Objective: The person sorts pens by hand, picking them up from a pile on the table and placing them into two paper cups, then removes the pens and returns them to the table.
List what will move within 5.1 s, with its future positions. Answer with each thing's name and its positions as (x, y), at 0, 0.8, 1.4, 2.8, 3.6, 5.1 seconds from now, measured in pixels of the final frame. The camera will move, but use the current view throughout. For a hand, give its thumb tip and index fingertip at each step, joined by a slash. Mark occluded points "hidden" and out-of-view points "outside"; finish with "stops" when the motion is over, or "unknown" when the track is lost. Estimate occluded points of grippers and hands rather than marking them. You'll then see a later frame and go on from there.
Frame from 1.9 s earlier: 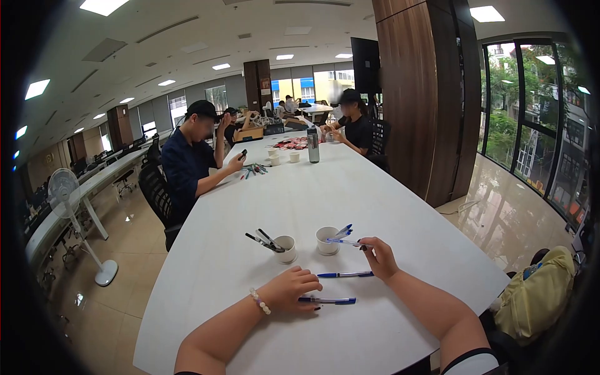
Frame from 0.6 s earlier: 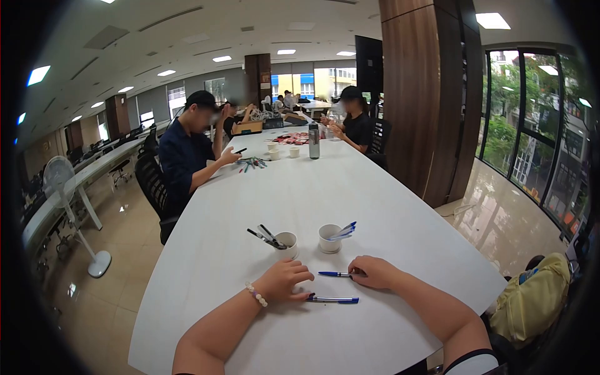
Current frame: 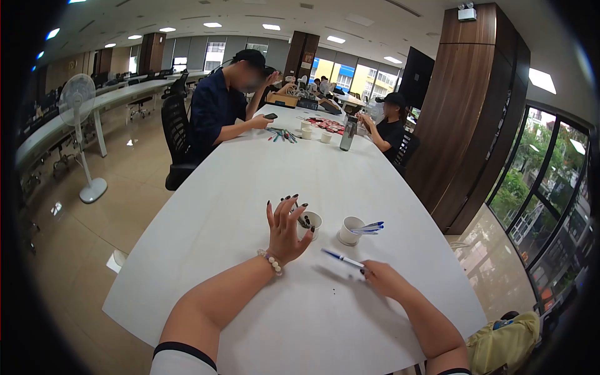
blue ballpoint pen: (345, 260) (359, 225) hidden hidden hidden hidden
bunch of blue pens: (368, 228) (368, 228) (368, 228) (349, 229) hidden hidden
bunch of blue and black pens: hidden hidden hidden (355, 288) (343, 277) (337, 270)
left hand: (310, 230)/(303, 209) (314, 229)/(302, 199) (310, 223)/(271, 192) (346, 302)/(366, 285) (337, 289)/(356, 250) (312, 277)/(322, 249)
right hand: (365, 276)/(359, 268) (360, 228)/(366, 209) (376, 235)/(404, 221) (343, 232)/(349, 224) (328, 266)/(324, 253) (362, 272)/(360, 256)

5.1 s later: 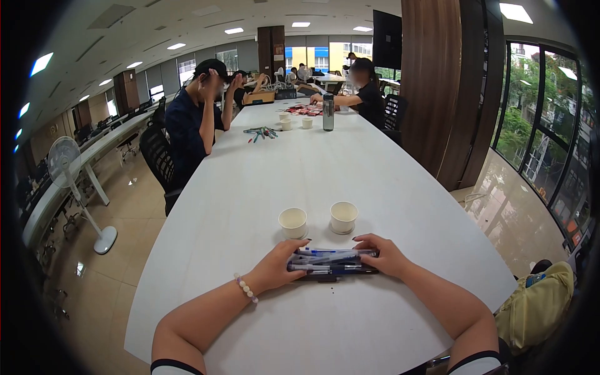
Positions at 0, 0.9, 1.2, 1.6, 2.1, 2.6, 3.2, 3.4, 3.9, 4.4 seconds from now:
bunch of blue and black pens: (332, 262) (319, 271) (328, 263) (327, 263) (329, 257) (330, 256) (329, 261) (329, 265) (329, 274) (331, 266)
left hand: (306, 275)/(309, 243) (315, 294)/(320, 249) (312, 280)/(313, 244) (308, 279)/(303, 236) (309, 280)/(305, 240) (313, 278)/(305, 241) (321, 286)/(313, 244) (321, 289)/(314, 245) (313, 286)/(321, 258) (311, 274)/(309, 244)
right hand: (360, 259)/(355, 241) (336, 298)/(334, 257) (347, 275)/(342, 256) (349, 282)/(346, 248) (360, 273)/(361, 235) (349, 275)/(351, 236) (347, 283)/(351, 243) (344, 287)/(343, 249) (351, 290)/(337, 264) (358, 262)/(356, 249)

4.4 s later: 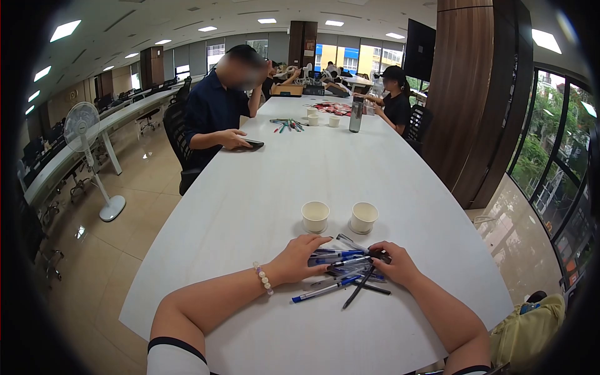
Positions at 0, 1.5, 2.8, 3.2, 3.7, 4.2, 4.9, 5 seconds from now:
left hand: (325, 269)/(328, 239) (326, 285)/(326, 235) (329, 288)/(343, 250) (324, 281)/(339, 255) (326, 272)/(318, 235) (329, 290)/(337, 245) (324, 279)/(330, 241) (325, 283)/(333, 244)
right hand: (371, 263)/(371, 250) (355, 290)/(360, 252) (360, 292)/(359, 254) (364, 288)/(358, 263) (365, 283)/(370, 244) (364, 293)/(357, 261) (370, 270)/(368, 246) (365, 276)/(364, 247)

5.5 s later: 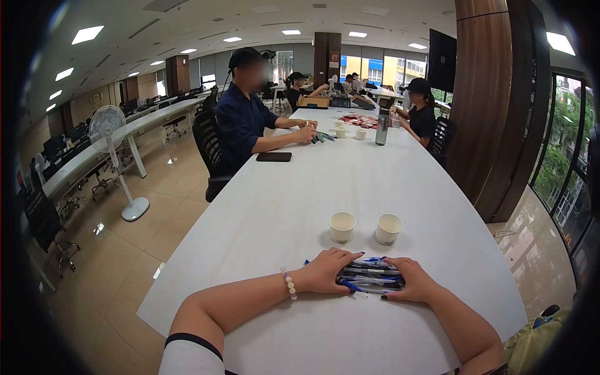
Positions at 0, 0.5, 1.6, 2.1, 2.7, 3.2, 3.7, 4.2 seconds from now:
left hand: (349, 289)/(360, 253) (347, 280)/(355, 252) (349, 287)/(360, 252) (345, 268)/(353, 245) (344, 282)/(337, 246) (341, 273)/(333, 238) (348, 297)/(355, 249) (347, 292)/(362, 252)
right hand: (384, 299)/(386, 261) (392, 276)/(394, 257) (380, 294)/(384, 256) (394, 270)/(398, 253) (394, 278)/(399, 256) (385, 293)/(390, 259) (383, 290)/(381, 267) (372, 304)/(375, 264)

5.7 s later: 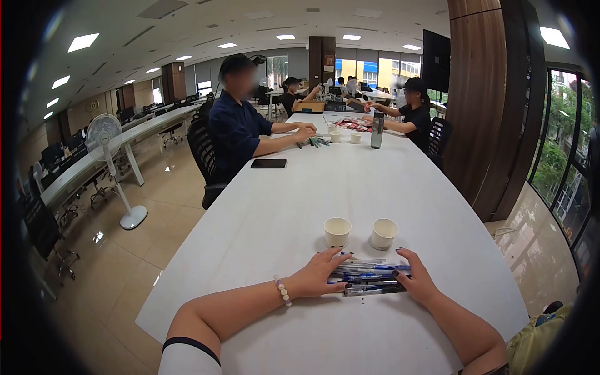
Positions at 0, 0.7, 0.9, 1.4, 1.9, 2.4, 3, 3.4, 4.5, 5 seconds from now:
right hand: (394, 277)/(398, 252) (381, 302)/(380, 268) stops

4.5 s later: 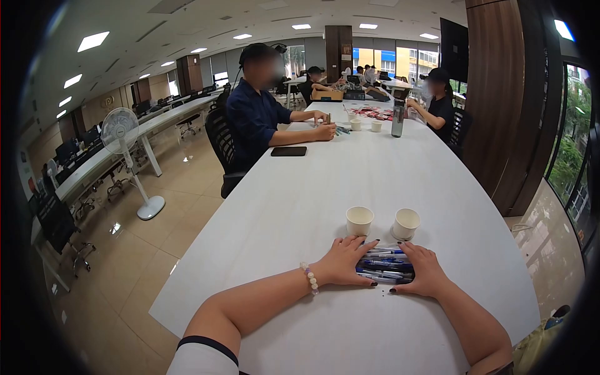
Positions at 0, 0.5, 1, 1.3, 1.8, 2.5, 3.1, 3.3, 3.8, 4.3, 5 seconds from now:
left hand: (370, 284)/(375, 242) (368, 281)/(379, 251) (368, 269)/(377, 247) (367, 266)/(374, 240) (363, 262)/(368, 239) (363, 298)/(383, 264) (364, 282)/(368, 241) (364, 282)/(368, 240) (365, 284)/(373, 242) (364, 282)/(373, 245) (362, 275)/(375, 250)
right hand: (392, 293)/(402, 246) (394, 287)/(401, 252) (403, 273)/(405, 253) (407, 267)/(410, 250) (432, 247)/(431, 243) (413, 273)/(415, 250) (396, 290)/(407, 249) (395, 287)/(408, 244) (394, 288)/(401, 250) (396, 285)/(400, 252) (407, 270)/(411, 249)

